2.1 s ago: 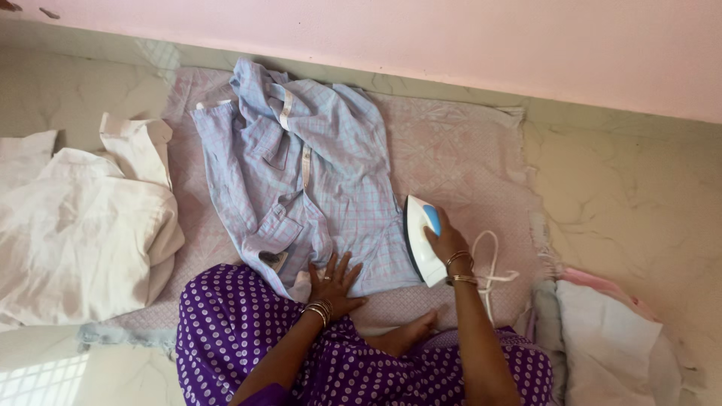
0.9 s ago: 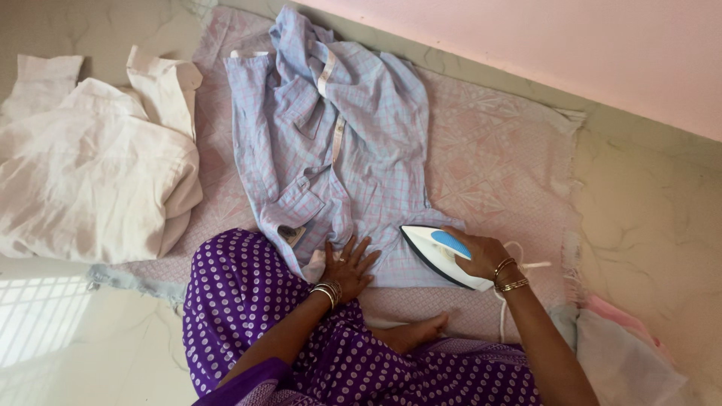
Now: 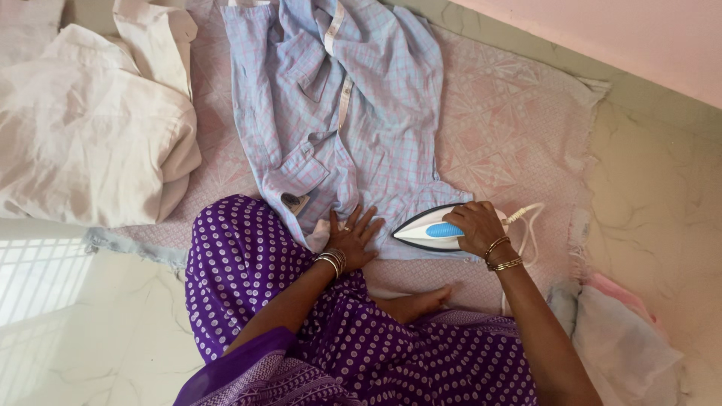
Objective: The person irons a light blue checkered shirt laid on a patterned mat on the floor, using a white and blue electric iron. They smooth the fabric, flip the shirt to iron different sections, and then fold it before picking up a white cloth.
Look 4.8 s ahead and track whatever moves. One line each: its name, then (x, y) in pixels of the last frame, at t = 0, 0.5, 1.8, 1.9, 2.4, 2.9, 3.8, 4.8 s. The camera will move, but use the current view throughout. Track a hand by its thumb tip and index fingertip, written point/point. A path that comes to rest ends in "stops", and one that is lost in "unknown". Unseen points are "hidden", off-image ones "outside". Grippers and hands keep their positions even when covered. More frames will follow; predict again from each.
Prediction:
white and blue electric iron: (440, 230) (430, 235) (431, 239) (433, 239) (448, 239) (453, 241) (429, 243) (447, 224)
right hand: (461, 232)/(447, 221) (452, 236)/(437, 228) (449, 240)/(436, 237) (450, 239)/(437, 238) (466, 242)/(452, 236) (468, 242)/(456, 235) (447, 241)/(437, 237) (469, 221)/(461, 209)

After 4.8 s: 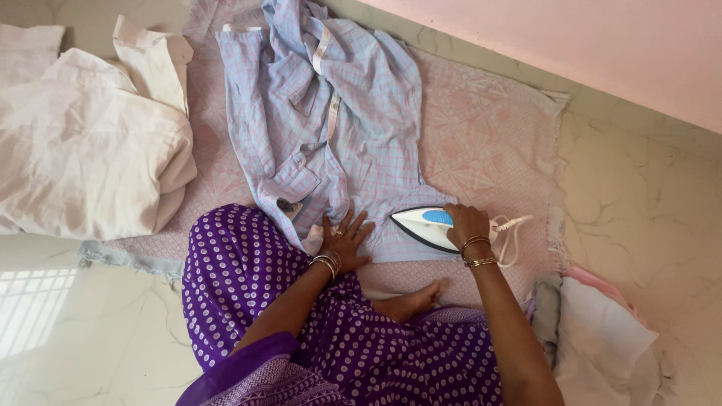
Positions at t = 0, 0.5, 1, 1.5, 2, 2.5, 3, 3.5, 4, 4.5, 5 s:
white and blue electric iron: (434, 227) (442, 213) (457, 210) (485, 220) (505, 243) (537, 243) (530, 250) (541, 253) stops
light blue checkered shirt: (327, 135) (327, 135) (327, 135) (327, 135) (327, 135) (327, 135) (327, 135) (327, 135) (346, 145) (343, 150) (321, 161)
left hand: (369, 261)/(371, 223) (369, 258)/(371, 221) (368, 258)/(370, 222) (370, 258)/(373, 222) (367, 258)/(369, 221) (367, 260)/(368, 224) (365, 258)/(366, 227) (317, 232)/(298, 194) (312, 224)/(318, 212) (309, 229)/(305, 204) (327, 288)/(357, 274)
right hand: (455, 224)/(447, 213) (463, 211)/(461, 200) (472, 210)/(477, 198) (503, 222)/(504, 211) (522, 252)/(523, 239) (526, 242)/(549, 240) (524, 248)/(533, 249) (464, 261)/(473, 254) (448, 259)/(442, 245) (435, 245)/(436, 240) (383, 240)/(381, 229)

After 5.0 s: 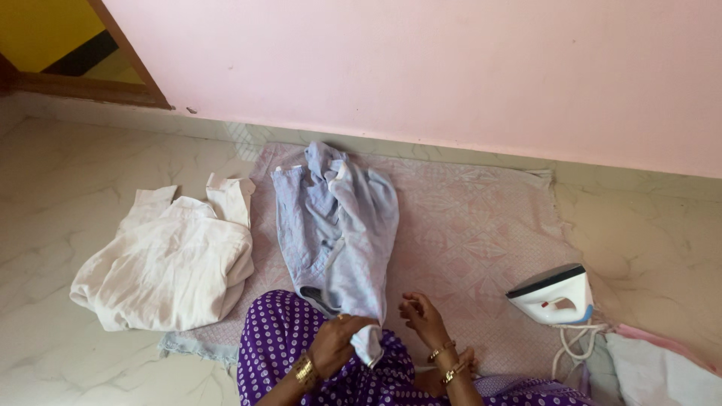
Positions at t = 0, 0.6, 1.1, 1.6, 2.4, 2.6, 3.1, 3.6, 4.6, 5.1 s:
light blue checkered shirt: (341, 239) (324, 296) (323, 289) (342, 205) (407, 100) (395, 166) (391, 243) (394, 241) (392, 217) (404, 126)
left hand: (350, 339)/(374, 323) outside (141, 339)/(139, 343) (120, 136)/(117, 129) outside (165, 150)/(181, 141) (262, 280)/(266, 276) (255, 279)/(253, 274) (257, 222)/(256, 215) (210, 47)/(207, 42)
right hand: (405, 303)/(404, 296) (386, 260)/(388, 257) (391, 260)/(393, 266) (658, 184)/(670, 180) outside (653, 265)/(652, 264) (494, 332)/(493, 332) (495, 318)/(496, 316) (534, 253)/(534, 246) (612, 96)/(617, 87)

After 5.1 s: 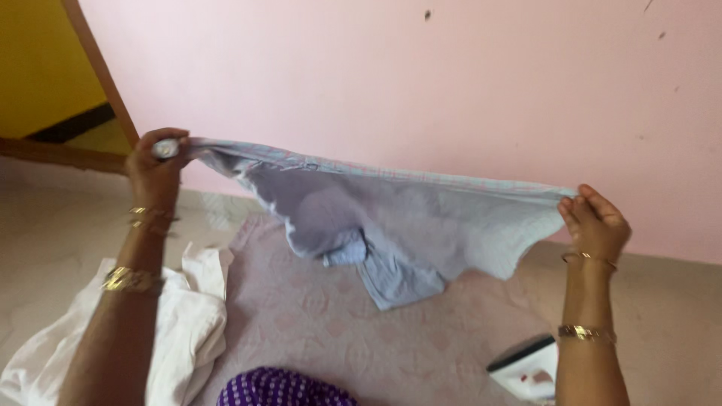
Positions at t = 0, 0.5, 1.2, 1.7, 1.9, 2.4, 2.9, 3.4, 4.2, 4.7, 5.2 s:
light blue checkered shirt: (384, 214) (380, 299) (367, 327) (371, 320) (366, 322) (351, 306) (340, 314) (347, 317) (358, 319) (362, 311) (360, 311)
left hand: (188, 143)/(185, 138) (220, 354)/(226, 347) outside (239, 316)/(230, 318) (239, 312)/(228, 318) (231, 309)/(217, 300) (369, 403)/(367, 373) outside/(368, 376) (302, 342)/(295, 324) (244, 276)/(247, 259) (242, 263)/(231, 254)
right hand: (577, 200)/(580, 191) (496, 396)/(496, 386) outside outside outside outside (435, 397)/(452, 383) outside/(476, 399) (425, 367)/(445, 350) (426, 360)/(440, 351) (427, 359)/(440, 351)

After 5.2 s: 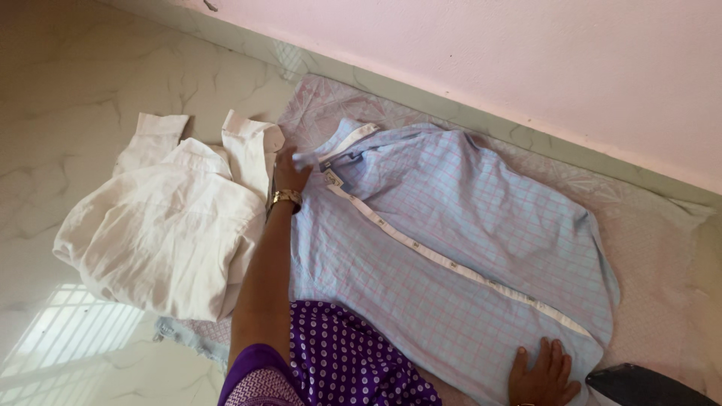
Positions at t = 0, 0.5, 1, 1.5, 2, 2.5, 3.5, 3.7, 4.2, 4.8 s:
white and blue electric iron: (641, 389) (641, 389) (641, 389) (641, 389) (641, 389) (653, 402) (569, 382) (566, 382) (569, 363) (594, 400)
light blue checkered shirt: (446, 257) (440, 254) (419, 245) stops
left hand: (306, 162)/(294, 147) (377, 231)/(373, 206) (412, 250)/(413, 239) (437, 308)/(442, 280) (415, 360)/(416, 327) (430, 369)/(431, 335) (434, 370)/(436, 338) stops
right hand: (522, 343)/(545, 341) (520, 349)/(546, 340) (516, 347)/(540, 338) (514, 349)/(539, 339) outside outside outside/(628, 394) (585, 386)/(616, 370) (582, 364)/(618, 348) outside/(651, 391)

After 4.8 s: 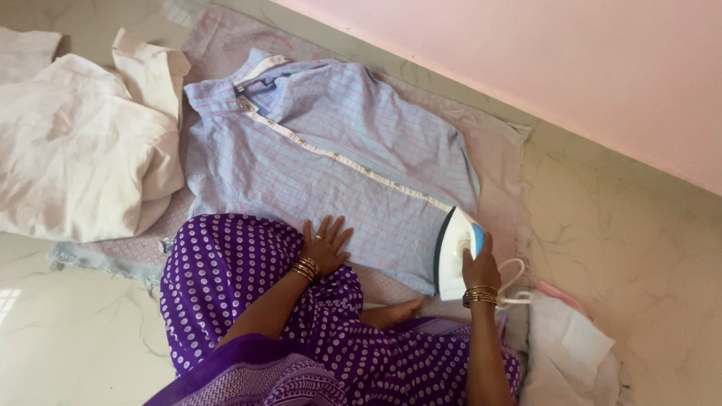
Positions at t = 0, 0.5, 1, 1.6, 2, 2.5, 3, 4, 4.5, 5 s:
white and blue electric iron: (459, 254) (390, 240) (399, 226) (385, 235) (381, 210) (371, 222) (359, 206) (365, 208) (369, 217) (368, 224)
left hand: (348, 253)/(350, 229) (346, 254)/(347, 229) (347, 253)/(348, 229) (349, 258)/(349, 229) (350, 257)/(349, 227) (350, 258)/(349, 229) (350, 257)/(348, 228) (348, 264)/(349, 245) (367, 297)/(343, 291) (312, 351)/(280, 354)
right hand: (464, 249)/(489, 231) (395, 231)/(415, 210) (404, 214)/(425, 196) (390, 228)/(402, 201) (383, 202)/(396, 177) (374, 219)/(381, 189) (363, 198)/(370, 170) (364, 200)/(367, 170) (371, 213)/(376, 183) (373, 223)/(371, 193)

